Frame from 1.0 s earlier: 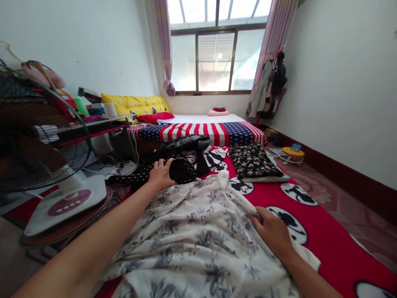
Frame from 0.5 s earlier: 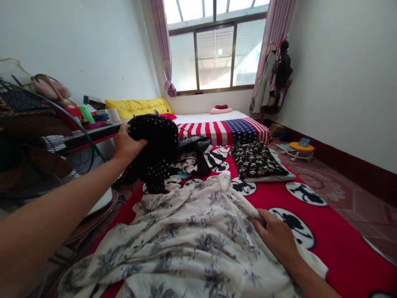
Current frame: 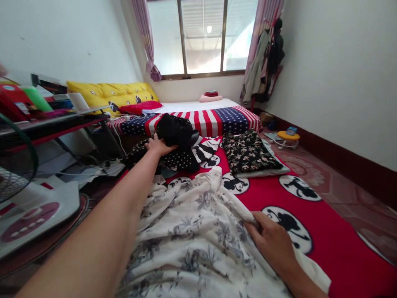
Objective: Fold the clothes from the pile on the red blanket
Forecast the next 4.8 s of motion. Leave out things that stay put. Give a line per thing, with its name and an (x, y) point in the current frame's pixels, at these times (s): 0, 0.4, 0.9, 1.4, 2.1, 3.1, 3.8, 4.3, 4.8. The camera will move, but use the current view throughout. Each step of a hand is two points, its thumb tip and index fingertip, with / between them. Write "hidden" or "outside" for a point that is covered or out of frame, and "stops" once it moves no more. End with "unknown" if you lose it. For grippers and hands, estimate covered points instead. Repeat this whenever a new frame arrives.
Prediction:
white floral blouse: (198, 236) (191, 245) (190, 255) (177, 232) (187, 229) (202, 258) (191, 256) stops
black polka-dot garment: (172, 142) (158, 144) stops
left hand: (178, 143)/(165, 134) (177, 160)/(175, 146) unknown
right hand: (247, 221)/(246, 220) (247, 220)/(247, 220) (244, 219)/(247, 217) (242, 171)/(246, 156) (279, 198)/(275, 194) outside (212, 240)/(212, 243) stops

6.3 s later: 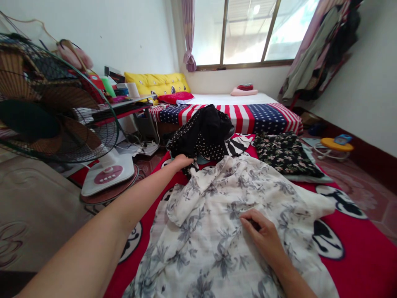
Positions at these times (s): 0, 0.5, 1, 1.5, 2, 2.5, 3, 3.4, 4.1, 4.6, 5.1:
white floral blouse: (223, 223) (225, 224) (223, 222) (225, 224) (223, 227) (215, 218) (215, 218) (215, 218) (215, 218) (213, 213) (216, 211)
right hand: (242, 218)/(241, 221) (243, 218)/(242, 222) (243, 218)/(242, 222) (242, 220)/(241, 222) (241, 223)/(241, 223) (241, 224)/(240, 225) (232, 194)/(230, 195) (190, 172)/(187, 167) (208, 155)/(207, 153) (216, 155)/(212, 151) (236, 154)/(237, 154)

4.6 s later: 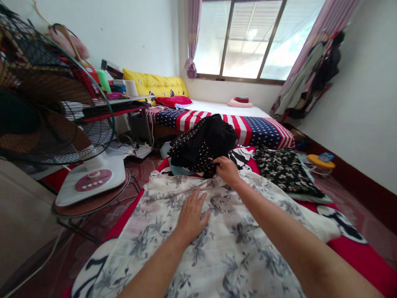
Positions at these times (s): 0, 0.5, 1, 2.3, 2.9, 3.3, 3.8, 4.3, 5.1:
white floral blouse: (214, 232) (216, 229) (212, 229) (207, 232) (207, 234) (206, 231) (209, 227) (209, 232) (209, 232)
left hand: (206, 211)/(206, 194) (206, 209)/(205, 195) (205, 206)/(199, 191) (205, 196)/(203, 184) (206, 196)/(202, 183) (207, 196)/(202, 183) (206, 197)/(202, 183) (207, 197)/(202, 184) (198, 197)/(198, 181)
right hand: (220, 167)/(215, 162) (240, 167)/(240, 167) (222, 186)/(219, 185) (212, 190)/(210, 179) (300, 214)/(312, 210) (322, 223)/(321, 219) (254, 182)/(258, 179) (247, 183)/(250, 175) outside/(292, 271)

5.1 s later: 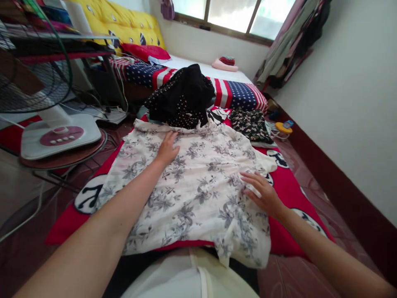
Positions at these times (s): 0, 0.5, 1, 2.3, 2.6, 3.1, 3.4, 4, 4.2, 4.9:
white floral blouse: (189, 182) (190, 185) hidden (190, 164) (190, 158) (191, 157) (191, 157) (186, 153) (184, 153) (188, 152)
left hand: (178, 146)/(177, 133) (176, 145)/(178, 135) (175, 144)/(178, 136) (96, 202)/(110, 197) (112, 166)/(115, 165) (157, 162)/(162, 158) (165, 162)/(164, 152) (211, 163)/(220, 159) (230, 163)/(249, 156) (236, 154)/(241, 151)
right hand: (244, 194)/(239, 179) (255, 250)/(251, 254) unknown

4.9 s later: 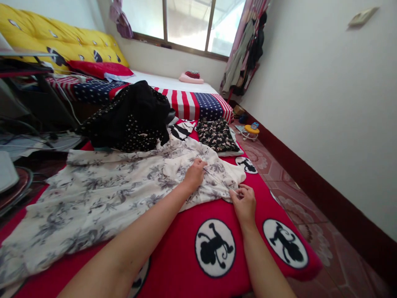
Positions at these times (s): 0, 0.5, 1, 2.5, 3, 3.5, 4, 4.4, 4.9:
white floral blouse: (146, 180) (151, 181) (150, 186) (147, 186) (152, 184) (140, 191) stops
left hand: (203, 170)/(208, 166) (191, 211)/(192, 187) (64, 257)/(42, 281) outside outside (100, 208)/(111, 196) (147, 197)/(147, 182) stops
right hand: (232, 189)/(235, 194) (215, 201)/(213, 187) (199, 212)/(195, 203) (190, 215)/(185, 208) (191, 215)/(185, 207) (190, 215)/(185, 207) (190, 183)/(189, 182) (184, 150)/(182, 148) (174, 144)/(176, 142)

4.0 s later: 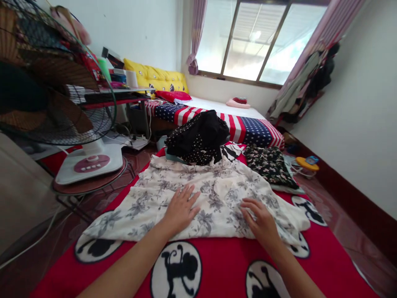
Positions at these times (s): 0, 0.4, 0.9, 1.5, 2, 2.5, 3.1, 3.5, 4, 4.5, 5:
white floral blouse: (202, 200) (202, 200) (198, 202) (195, 209) (198, 208) (198, 205) (196, 208) (191, 205) (186, 202) stops
left hand: (198, 208)/(200, 193) (199, 207)/(200, 193) (199, 207)/(200, 193) (190, 195)/(192, 186) (162, 166)/(154, 159) (147, 151)/(147, 155) (162, 188)/(167, 185) (210, 189)/(215, 186) (214, 193)/(217, 184) (221, 201)/(218, 184) (223, 206)/(217, 184)
right hand: (243, 209)/(240, 207) (235, 173)/(233, 170) (224, 164)/(227, 162) (217, 220)/(215, 211) (220, 216)/(217, 213) (226, 212)/(222, 208) (229, 214)/(225, 216) (238, 208)/(233, 207) (260, 184)/(263, 186) (260, 185)/(262, 186) (242, 195)/(234, 180)

